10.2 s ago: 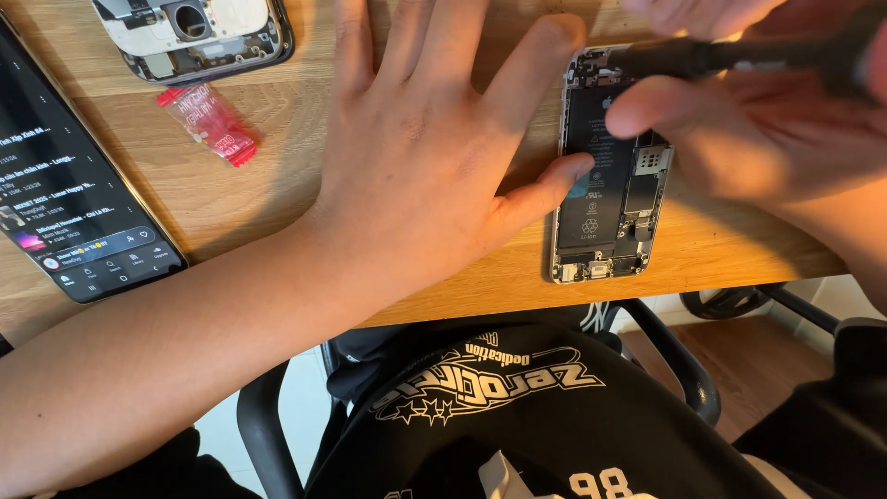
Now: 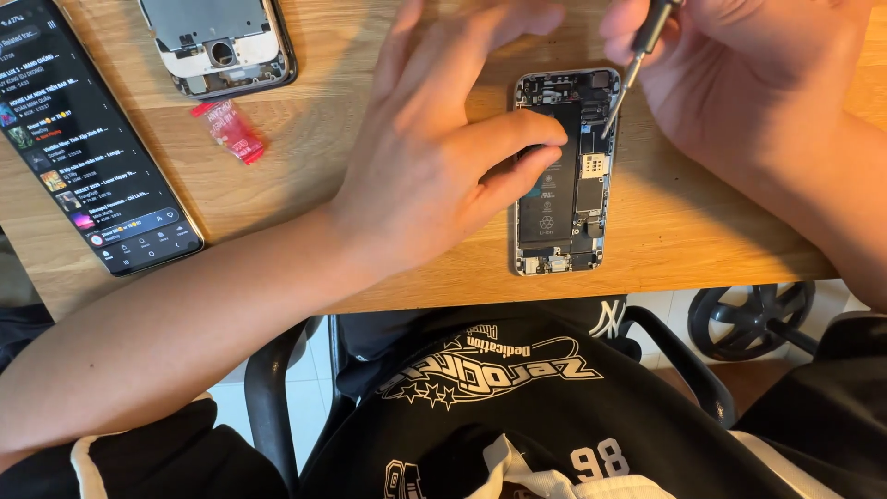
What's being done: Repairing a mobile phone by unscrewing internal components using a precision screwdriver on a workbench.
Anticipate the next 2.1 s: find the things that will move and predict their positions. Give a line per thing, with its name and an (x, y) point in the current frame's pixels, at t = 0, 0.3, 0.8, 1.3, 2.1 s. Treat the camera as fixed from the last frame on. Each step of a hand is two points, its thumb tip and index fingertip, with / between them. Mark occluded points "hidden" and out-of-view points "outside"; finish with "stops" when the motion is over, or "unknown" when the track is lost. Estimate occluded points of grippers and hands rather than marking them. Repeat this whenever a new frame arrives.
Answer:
black precision screwdriver: (649, 30) (655, 38) (658, 33) (742, 31) (732, 40)
left hand: (558, 133)/(552, 140) (552, 129)/(555, 136) (551, 127)/(558, 116) (547, 253)/(553, 57) (550, 248)/(548, 63)
right hand: (662, 20)/(629, 28) (661, 35)/(668, 45) outside/(641, 26) (728, 33)/(704, 56) (679, 70)/(672, 70)

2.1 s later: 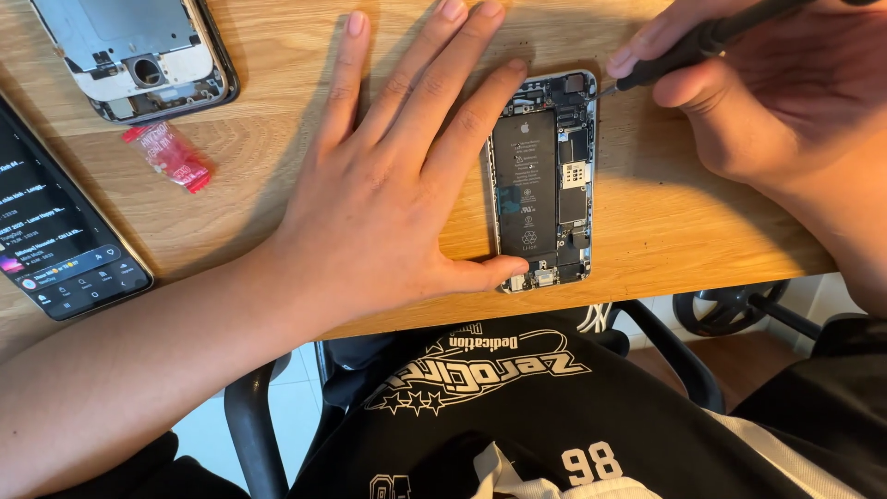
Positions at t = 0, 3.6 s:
left hand: (525, 264)/(512, 69) (522, 130)/(512, 135)

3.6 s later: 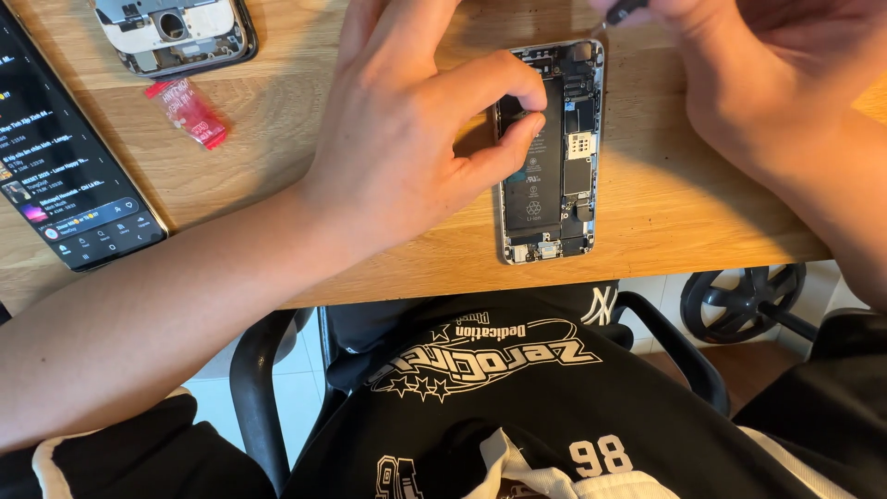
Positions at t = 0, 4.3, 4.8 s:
left hand: (532, 98)/(522, 99) (543, 95)/(518, 90) (516, 105)/(515, 110)

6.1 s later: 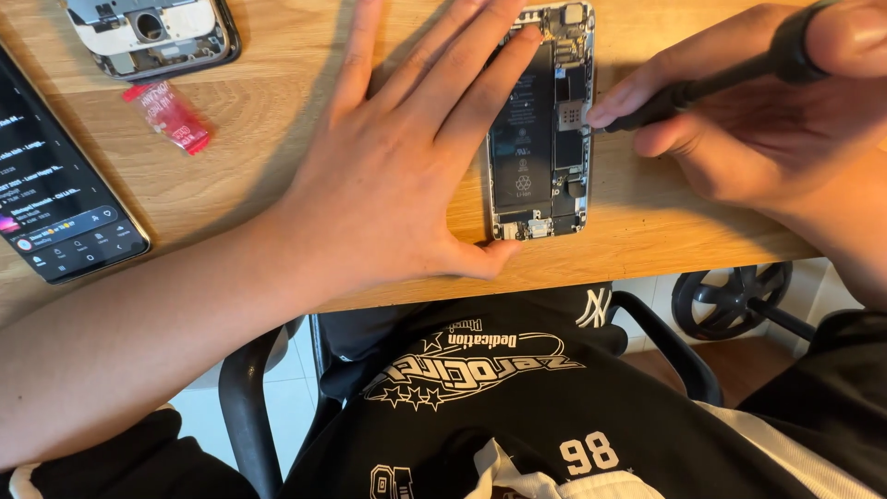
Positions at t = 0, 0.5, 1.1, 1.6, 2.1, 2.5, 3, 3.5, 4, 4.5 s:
black precision screwdriver: (714, 83) (697, 105) (689, 173) (693, 161) (694, 155) (697, 156) (679, 116) (684, 91) (680, 110) (635, 189)
left hand: (509, 250)/(526, 33) (518, 240)/(524, 15) (517, 233)/(518, 22) (514, 227)/(519, 24) (516, 226)/(519, 23) (515, 231)/(518, 23) (515, 236)/(524, 20) (558, 162)/(537, 139) (526, 137)/(504, 133) (519, 125)/(506, 134)
right hand: (646, 135)/(725, 47) (652, 145)/(687, 64) (737, 207)/(676, 127) (651, 176)/(792, 175) (654, 180)/(791, 155) (662, 173)/(783, 165) (669, 139)/(619, 121) (631, 132)/(619, 104) (633, 159)/(598, 150) (587, 221)/(572, 192)

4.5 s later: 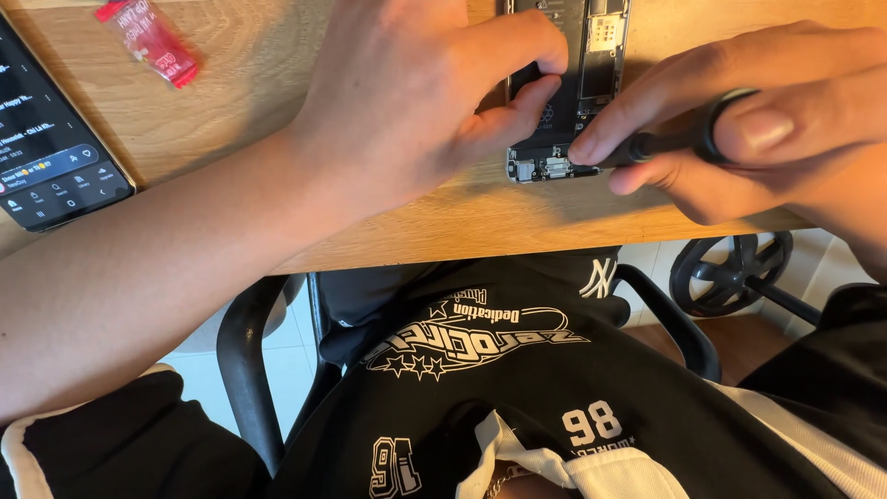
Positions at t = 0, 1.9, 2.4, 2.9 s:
black precision screwdriver: (672, 139) (670, 187) (668, 188) (728, 79)
right hand: (615, 175)/(599, 143) (723, 246)/(678, 186) (727, 229)/(647, 198) (665, 124)/(637, 106)

